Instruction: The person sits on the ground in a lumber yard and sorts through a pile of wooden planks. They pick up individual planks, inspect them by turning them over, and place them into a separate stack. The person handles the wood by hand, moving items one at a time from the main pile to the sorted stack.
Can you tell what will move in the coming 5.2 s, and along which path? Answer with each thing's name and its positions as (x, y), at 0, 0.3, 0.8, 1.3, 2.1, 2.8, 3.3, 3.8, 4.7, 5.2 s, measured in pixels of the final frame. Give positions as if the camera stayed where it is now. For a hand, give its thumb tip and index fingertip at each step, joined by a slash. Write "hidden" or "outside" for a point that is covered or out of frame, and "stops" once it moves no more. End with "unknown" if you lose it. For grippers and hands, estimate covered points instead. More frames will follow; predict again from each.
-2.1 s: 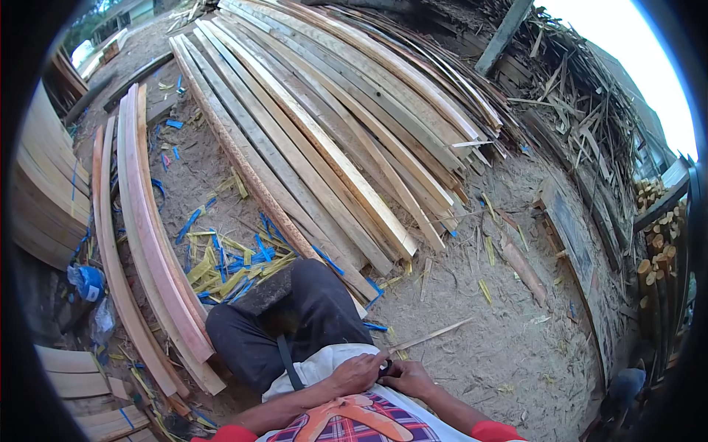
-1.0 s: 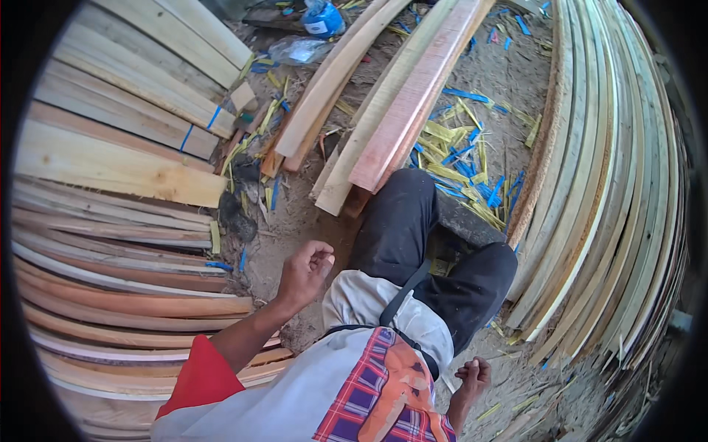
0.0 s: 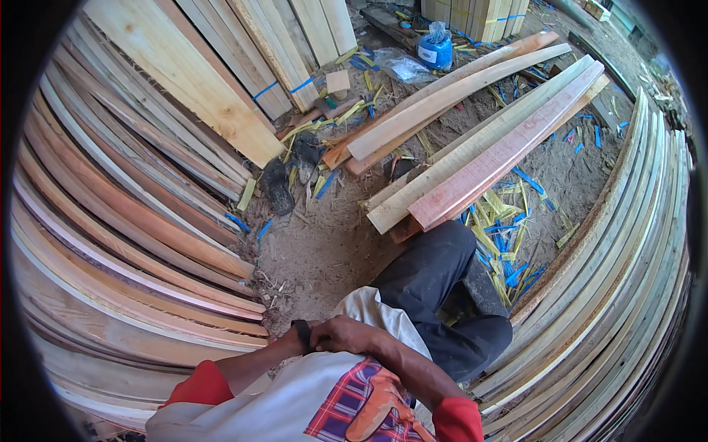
pink wooden plank: (518, 145) (518, 145) (518, 145) (518, 145) (535, 139) (557, 165) (574, 248) (566, 242) (567, 234) (552, 219)
left hand: (324, 344)/(328, 337) (316, 321)/(321, 319) (320, 310)/(326, 311) (353, 253)/(352, 249) (450, 214)/(441, 205) (494, 220)/(520, 264) (496, 339)/(484, 337) (505, 319)/(495, 322) (516, 286)/(507, 289) (495, 277)/(484, 281)
right hand: (321, 348)/(311, 340) (316, 332)/(315, 324) (326, 322)/(322, 309) (453, 353)/(469, 356) (412, 376)/(409, 383) (464, 333)/(495, 323) (437, 411)/(443, 399) (427, 415)/(426, 403) (446, 360)/(440, 351) (436, 340)/(443, 341)

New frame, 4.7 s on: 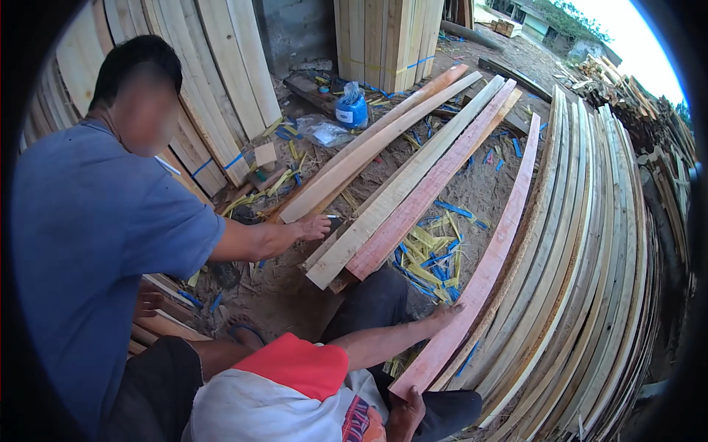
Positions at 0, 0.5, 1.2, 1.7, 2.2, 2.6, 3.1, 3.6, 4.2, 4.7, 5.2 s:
pink wooden plank: (501, 243) (482, 235) (483, 248) (487, 243) (492, 230) (492, 230) (492, 230) (492, 230) (492, 230) (492, 230) hidden
pink wooden plank: (436, 180) (436, 180) (436, 180) (436, 180) (445, 165) (445, 169) (510, 238) (492, 260) (510, 260) (490, 240) (469, 255)
left hand: (465, 304)/(458, 311) (442, 302)/(434, 310) (423, 312)/(418, 324) (411, 337)/(403, 328) (368, 260)/(369, 238) (373, 247)/(382, 237) (468, 359)/(464, 342) (462, 319)/(461, 326) (480, 319)/(474, 322) (459, 302)/(452, 270) (425, 330)/(429, 294)
right hand: (418, 388)/(410, 382) (401, 372)/(409, 373) (406, 353)/(400, 356) (394, 354)/(394, 358) (407, 360)/(413, 362) (410, 345)/(412, 344) (443, 372)/(469, 362) outside outside/(411, 436) (410, 388)/(404, 376) (395, 380)/(375, 379)

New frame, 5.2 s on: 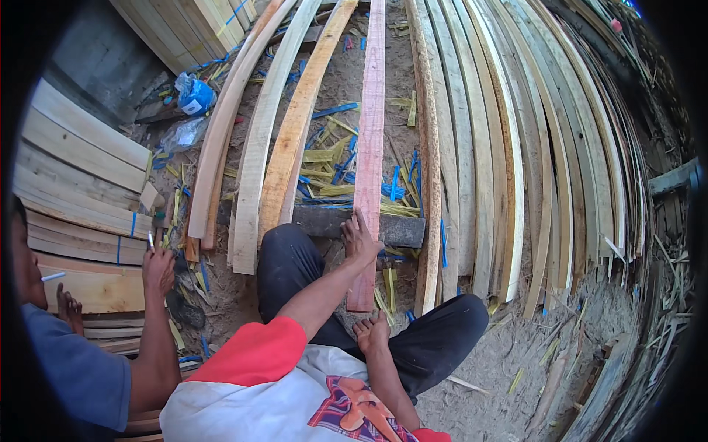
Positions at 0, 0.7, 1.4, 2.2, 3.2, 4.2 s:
pink wooden plank: (371, 144) (370, 124) (369, 100) stops
pale cream wooden plank: (264, 116) (264, 116) (265, 113) (273, 114) (292, 88) (348, 124)
left hand: (378, 243)/(355, 207) (378, 248)/(356, 218) (263, 252)/(240, 247) (238, 205)/(222, 204) (260, 170)/(310, 170) (381, 212)/(386, 221)
right hand: (385, 308)/(371, 317) (391, 298)/(371, 303) (389, 285)/(397, 281) (394, 290)/(397, 289) (313, 220)/(291, 235) (422, 401)/(435, 391)

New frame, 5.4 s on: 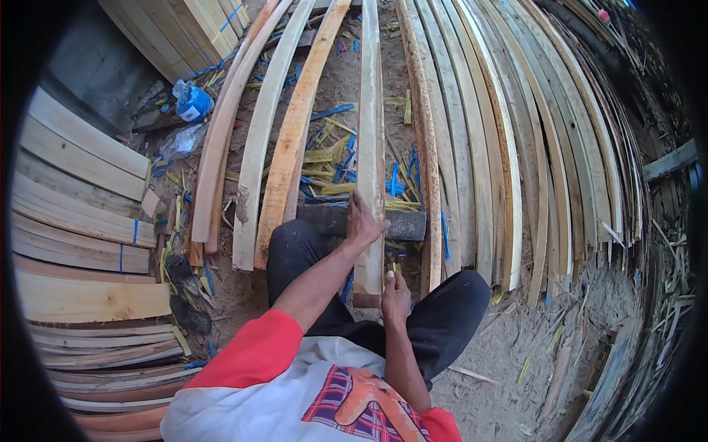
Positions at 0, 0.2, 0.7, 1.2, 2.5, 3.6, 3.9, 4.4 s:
pale cream wooden plank: (371, 138) (373, 147) (372, 121) (370, 117) (370, 117) (370, 117) (370, 117) hidden
orange-yellow plank with bark edge: (295, 122) (295, 122) (295, 122) (299, 86) (376, 141) (413, 130) (400, 105) (372, 143)
left hand: (387, 224)/(352, 190) (387, 230)/(354, 198) (388, 243)/(354, 215) (300, 206)/(274, 194) (354, 160)/(379, 166) (413, 173)/(409, 178) (400, 174)/(382, 165) (387, 222)/(351, 190)
right hand: (388, 276)/(396, 274) (396, 299)/(381, 308) (395, 291)/(377, 289) (401, 292)/(406, 289) (389, 323)/(402, 303) (414, 371)/(430, 357) (400, 296)/(417, 276) (398, 298)/(389, 302)

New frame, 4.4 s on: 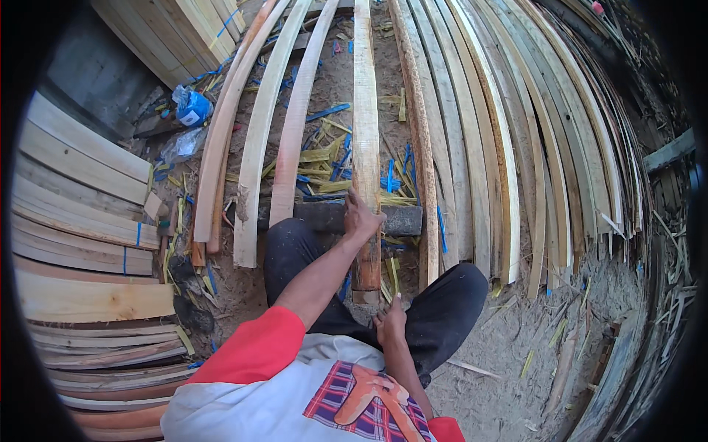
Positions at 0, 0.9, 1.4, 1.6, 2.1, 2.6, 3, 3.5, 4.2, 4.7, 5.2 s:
orange-yellow plank with bark edge: (366, 138) (356, 102) (356, 102) (356, 102) (356, 102) (356, 102) (356, 102) hidden hidden hidden hidden
pale plank with reddish patch: (294, 122) (304, 98) (296, 94) (297, 100) (382, 127) (398, 110) (394, 113) (369, 125) (367, 137) (367, 123) (357, 139)
left hand: (385, 217)/(349, 186) (290, 226)/(279, 228) (271, 224)/(267, 237) (278, 212)/(287, 233) (391, 184)/(403, 194) (407, 185)/(410, 190) (405, 178)/(379, 164) (387, 221)/(357, 179) (362, 231)/(335, 220) (354, 244)/(363, 248) (338, 249)/(349, 255)
right hand: (397, 292)/(388, 297) (386, 276)/(383, 279) (375, 262)/(387, 255) (326, 231)/(325, 230) (434, 374)/(441, 357) (423, 369)/(439, 354) (412, 323)/(431, 304) (396, 270)/(402, 268) (372, 272)/(385, 275) (361, 260)/(366, 254) (348, 265)/(353, 260)

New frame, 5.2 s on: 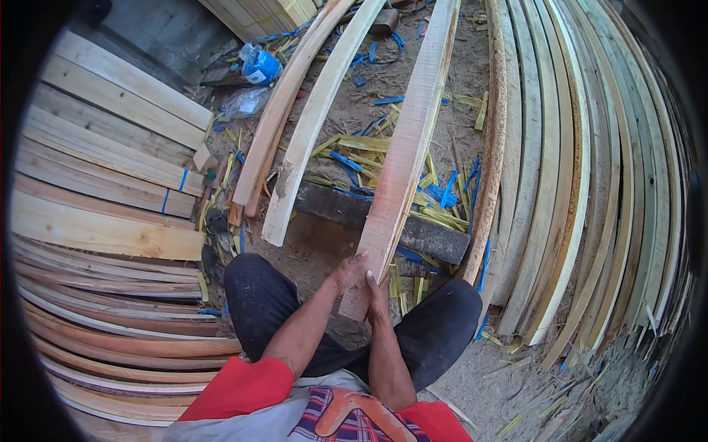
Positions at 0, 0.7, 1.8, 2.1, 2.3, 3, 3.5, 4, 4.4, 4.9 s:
pale plank with reddish patch: (409, 138) (403, 82) (398, 85) (398, 85) (398, 85) (398, 85) (398, 85) (398, 85) hidden hidden
light tan wooden plank: (281, 94) (281, 94) (263, 84) (280, 80) (308, 74) (358, 139) (388, 120) (441, 116) (425, 101) (415, 133)
left hand: (363, 254)/(376, 259) (310, 221)/(310, 219) (213, 179)/(238, 182) (200, 178)/(243, 184) (228, 194)/(283, 212) (361, 173)/(376, 181) (379, 221)/(393, 223) (426, 162)/(429, 170) (408, 223)/(379, 169) (401, 234)/(378, 184)
right hand: (368, 273)/(378, 266) (391, 274)/(397, 271) (380, 269)/(400, 270) (290, 191)/(280, 196) (272, 164)/(269, 178) (352, 394)/(376, 391) (362, 418)/(384, 411) (356, 370)/(388, 355) (364, 264)/(400, 249) (387, 308)/(377, 299)

